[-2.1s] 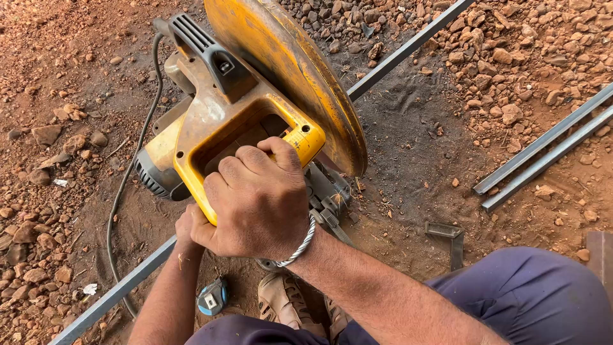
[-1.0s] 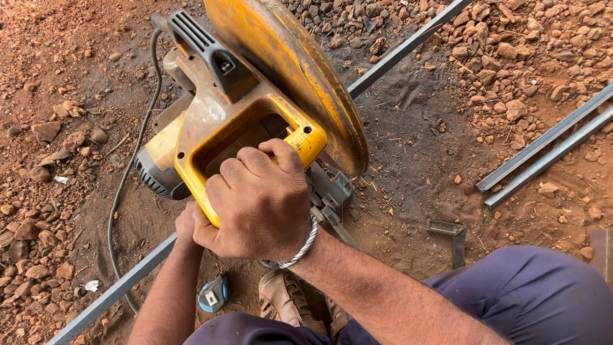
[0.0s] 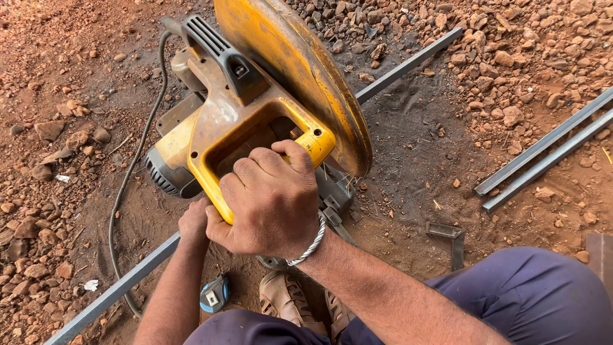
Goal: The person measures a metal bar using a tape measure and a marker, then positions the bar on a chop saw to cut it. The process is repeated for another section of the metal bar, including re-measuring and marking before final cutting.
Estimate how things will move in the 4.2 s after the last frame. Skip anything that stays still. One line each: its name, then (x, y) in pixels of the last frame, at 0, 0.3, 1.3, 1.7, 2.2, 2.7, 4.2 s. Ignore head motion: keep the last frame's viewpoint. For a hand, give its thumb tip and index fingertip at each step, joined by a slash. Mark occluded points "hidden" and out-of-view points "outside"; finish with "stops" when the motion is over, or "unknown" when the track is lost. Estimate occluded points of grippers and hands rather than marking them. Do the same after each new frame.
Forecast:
yellow chop saw: (257, 121) (261, 125) (225, 90) stops
long square metal bar: (163, 252) (173, 247) (149, 261) (187, 257) (201, 244) (248, 214) (246, 206)
short square metal bar piece: (402, 69) (402, 69) (402, 69) (391, 71) (517, 129) (520, 150) (520, 150)
left hand: (218, 212)/(214, 208) (223, 210)/(216, 208) (217, 211)/(194, 219) (115, 316)/(84, 316) (138, 300)/(118, 313) (219, 221)/(189, 216) (158, 271)/(151, 299)
right hand: (213, 204)/(238, 197) (220, 210)/(242, 194) outside (367, 92)/(352, 92) (529, 141)/(543, 140) (397, 144)/(401, 141) (344, 97)/(350, 106)

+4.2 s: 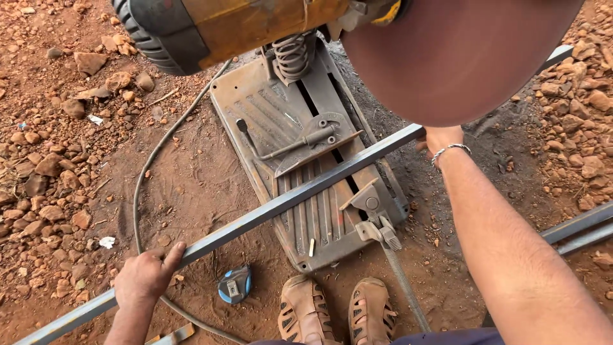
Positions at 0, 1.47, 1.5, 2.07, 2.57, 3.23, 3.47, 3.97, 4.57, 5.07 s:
long square metal bar: (287, 201) (252, 225) stops
blue tape measure: (235, 285) (238, 289) (239, 289) (276, 280) (204, 307) (236, 238) (225, 239) (231, 231) (223, 235) (213, 235)
white chalk marker: (311, 247) hidden hidden hidden hidden hidden hidden hidden hidden (311, 190)
left hand: (183, 245)/(167, 271) (245, 302)/(234, 271) (242, 302)/(236, 271) (283, 286)/(276, 259) (217, 313)/(212, 271) (246, 251)/(242, 220) (232, 249)/(226, 218) (241, 238)/(232, 215) (230, 239)/(226, 222) (228, 229)/(219, 229)
right hand: (424, 114)/(425, 124) (315, 269)/(312, 265) (315, 269)/(313, 264) (287, 269)/(291, 266) (545, 151)/(552, 157) (417, 129)/(415, 140) (431, 111)/(428, 118) (432, 110)/(427, 114) (415, 129)/(412, 128) (313, 195)/(310, 186)

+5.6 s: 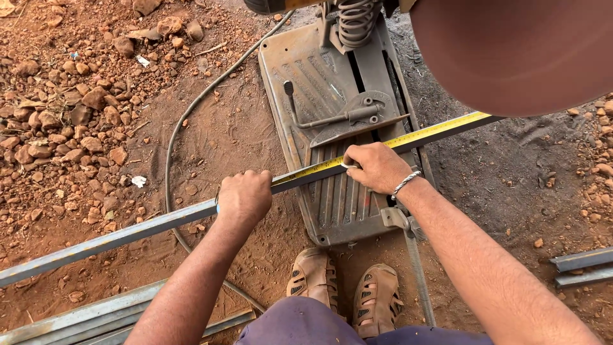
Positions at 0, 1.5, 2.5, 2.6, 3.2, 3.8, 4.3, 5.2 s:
long square metal bar: (292, 183) (292, 183) (292, 183) (292, 183) (292, 183) (292, 183) (292, 183) (299, 150)
blue tape measure: (235, 195) (236, 194) (239, 193) (239, 194) (248, 263) (248, 257) stops
white chalk marker: (346, 165) (344, 166) (345, 169) (344, 166) (317, 206) (285, 253) (334, 218) (334, 218)
left hand: (263, 184)/(257, 189) (263, 185)/(260, 188) (262, 187)/(261, 190) (261, 187)/(261, 189) (268, 266)/(276, 243) (279, 254)/(276, 249) (171, 229)/(174, 230) (195, 180)/(208, 171)
right hand: (347, 171)/(351, 163) (346, 170)/(349, 165) (346, 173)/(349, 168) (349, 168)/(349, 162) (545, 139)/(544, 138) (295, 257)/(296, 251) (433, 160)/(438, 154) (498, 76)/(505, 47)

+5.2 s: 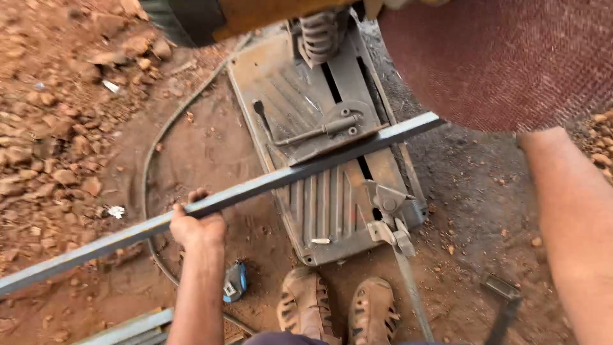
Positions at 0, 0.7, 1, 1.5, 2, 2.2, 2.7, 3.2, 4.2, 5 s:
yellow chop saw: (326, 65) (326, 65) (326, 65) (326, 65) (326, 65) (326, 65) (341, 10) (358, 59) (379, 63) (371, 43)
long square metal bar: (268, 183) (323, 169) (321, 162) (329, 163) (340, 162) (330, 166) (387, 143) (356, 172) (302, 200) (524, 206)
left hand: (174, 207)/(187, 197) (263, 200)/(242, 188) (291, 183)/(266, 174) (299, 184)/(270, 178) (301, 183)/(268, 180) (299, 178)/(268, 180) (300, 174)/(268, 170) (303, 184)/(273, 177) (305, 175)/(281, 167) (337, 168)/(311, 153)
right hand: (478, 81)/(484, 51) (473, 80)/(479, 51) (473, 81)/(479, 52) (474, 80)/(471, 52) (493, 96)/(490, 72) outside unknown

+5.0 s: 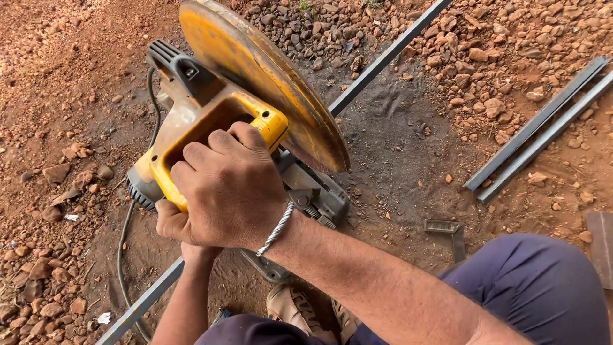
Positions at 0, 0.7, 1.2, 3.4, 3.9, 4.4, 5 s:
yellow chop saw: (230, 105) (226, 97) (231, 106) (233, 124) (238, 124) stops
long square metal bar: (283, 163) (282, 161) (286, 159) hidden (179, 271) (187, 267) (186, 266)
right hand: (160, 205)/(194, 183) (152, 176)/(183, 166) (163, 193)/(196, 181) (178, 222)/(205, 209) (182, 219)/(211, 208) stops

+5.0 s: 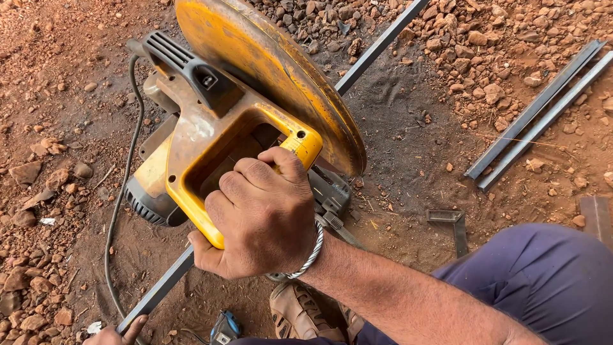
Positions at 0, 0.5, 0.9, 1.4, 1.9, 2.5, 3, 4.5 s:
yellow chop saw: (242, 125) (244, 126) (244, 126) (246, 126) (248, 128) (247, 130) (252, 129) (208, 108)
long square metal bar: (182, 265) (183, 263) (185, 260) (187, 257) (190, 256) (193, 252) (198, 249) (187, 271)
left hand: (153, 311)/(130, 334) (152, 311)/(127, 338) (152, 311)/(124, 336) (152, 311)/(122, 337) (148, 310)/(120, 339) (147, 311)/(123, 344) (146, 310)/(122, 342) (139, 330)/(118, 337)

